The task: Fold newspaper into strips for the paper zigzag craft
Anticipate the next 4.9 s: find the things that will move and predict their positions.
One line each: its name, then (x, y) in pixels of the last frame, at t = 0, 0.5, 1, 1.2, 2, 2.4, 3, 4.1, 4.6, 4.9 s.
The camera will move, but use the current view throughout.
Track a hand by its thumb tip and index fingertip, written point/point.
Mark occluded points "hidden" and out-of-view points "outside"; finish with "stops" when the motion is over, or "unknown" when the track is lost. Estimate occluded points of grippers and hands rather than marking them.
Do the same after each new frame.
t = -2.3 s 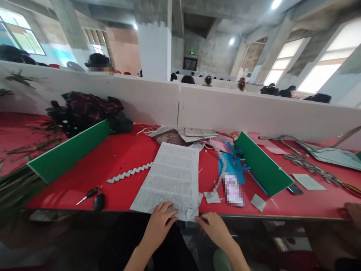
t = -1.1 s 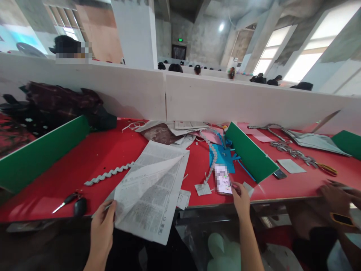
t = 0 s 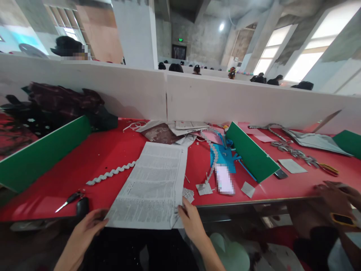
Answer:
large newspaper sheet: (153, 184) (171, 167) (169, 166) (170, 165) (175, 167) (175, 141) (153, 134) stops
short zigzag paper strip: (112, 173) (112, 173) (112, 173) (112, 173) (112, 173) (112, 173) (112, 173) (153, 172) stops
right hand: (178, 205)/(174, 200) (203, 182)/(201, 175) (220, 186)/(216, 183) (218, 192)/(218, 195) (226, 192)/(226, 196) (230, 195)/(230, 199) (230, 188)/(231, 180) (227, 190)/(232, 182) (219, 179)/(231, 173) (218, 180)/(229, 172)

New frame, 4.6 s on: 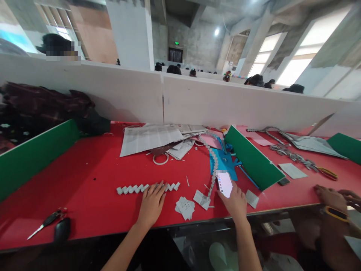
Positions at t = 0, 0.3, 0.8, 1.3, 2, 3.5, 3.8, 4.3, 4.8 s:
short zigzag paper strip: (148, 188) (147, 188) (146, 189) (141, 192) (134, 197) (119, 183) (121, 178) (126, 176) (120, 180)
smartphone: (225, 184) (225, 183) (235, 185) stops
left hand: (164, 194)/(169, 184) (164, 194)/(169, 184) (166, 190)/(169, 186) (166, 189)/(170, 186) (177, 187)/(176, 189) (155, 186)/(159, 185) stops
right hand: (221, 188)/(233, 180) (220, 189)/(231, 180) (216, 185)/(221, 176) (178, 182)/(177, 182) (176, 182)/(177, 180) (185, 146)/(187, 147) (194, 133)/(193, 131) (193, 132)/(192, 129) (177, 160)/(180, 156)

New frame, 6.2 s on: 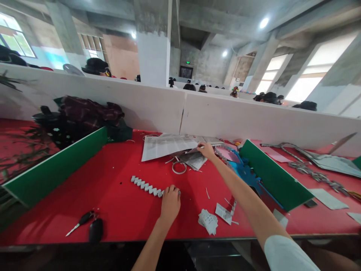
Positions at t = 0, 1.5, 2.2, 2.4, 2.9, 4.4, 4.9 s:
large newspaper sheet: (168, 147) (168, 147) (168, 149) (174, 149) (195, 191) (190, 204) (183, 209)
short zigzag paper strip: (153, 190) (154, 192) (147, 189) (149, 189) (149, 187) (116, 188) (116, 188)
left hand: (177, 194)/(179, 192) (178, 195)/(181, 195) (172, 194)/(172, 189) (173, 193)/(173, 185) (172, 191)/(173, 187) (168, 202)/(165, 209) (154, 188)/(150, 195)
right hand: (198, 148)/(197, 148) (195, 162)/(194, 162) (196, 147)/(197, 144) (204, 147)/(204, 143) (235, 197)/(236, 197) (214, 205)/(209, 202) (224, 199)/(224, 193)

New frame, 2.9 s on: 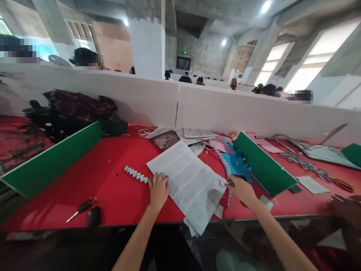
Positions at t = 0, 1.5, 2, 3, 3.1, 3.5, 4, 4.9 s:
large newspaper sheet: (188, 181) (182, 193) (177, 198) (177, 192) (182, 182) (196, 129) (192, 158) (198, 163)
short zigzag paper strip: (144, 178) (135, 192) stops
left hand: (167, 181)/(168, 178) (160, 191)/(158, 197) (146, 178)/(143, 185) (147, 167)/(148, 169) (148, 164)/(148, 166) (146, 149)/(145, 149) (143, 154)/(140, 156) (136, 153)/(136, 153)
right hand: (226, 185)/(227, 185) (203, 192)/(199, 190) (216, 187)/(216, 183) (213, 177)/(214, 176) (220, 163)/(220, 163) (255, 115)/(253, 114) (246, 120)/(245, 120) (252, 118)/(252, 117)

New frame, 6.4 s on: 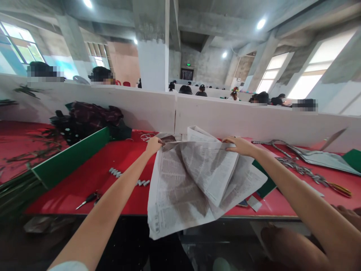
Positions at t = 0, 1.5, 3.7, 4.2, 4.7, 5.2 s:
large newspaper sheet: (189, 188) (205, 155) (158, 187) (159, 202) (157, 203) (156, 205)
small newspaper sheet: hidden hidden (246, 144) (216, 149) (174, 113) (164, 147)
left hand: (165, 144)/(164, 144) (160, 141)/(161, 142) (112, 162)/(113, 164) (105, 170)/(107, 170) unknown
right hand: (226, 149)/(220, 143) (243, 150)/(241, 153) (287, 134)/(290, 135) (227, 111)/(226, 111) (191, 100)/(188, 98) (176, 161)/(174, 156)

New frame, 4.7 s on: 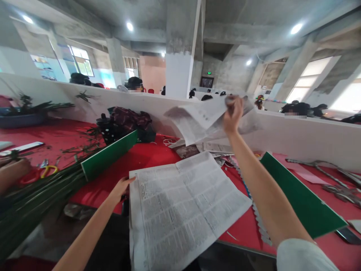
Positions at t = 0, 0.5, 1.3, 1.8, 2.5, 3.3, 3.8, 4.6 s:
large newspaper sheet: (181, 213) (180, 215) (190, 225) (187, 216) (189, 210) (201, 182) (200, 188) (199, 186)
small newspaper sheet: (206, 120) (191, 154) (201, 157) (200, 158) (203, 150) stops
right hand: (228, 109)/(225, 106) (201, 170)/(199, 165) (219, 157)/(222, 151) (208, 171)/(203, 168) (218, 209)/(212, 195) (228, 240)/(226, 213) (230, 239)/(228, 213) (230, 242)/(228, 214)

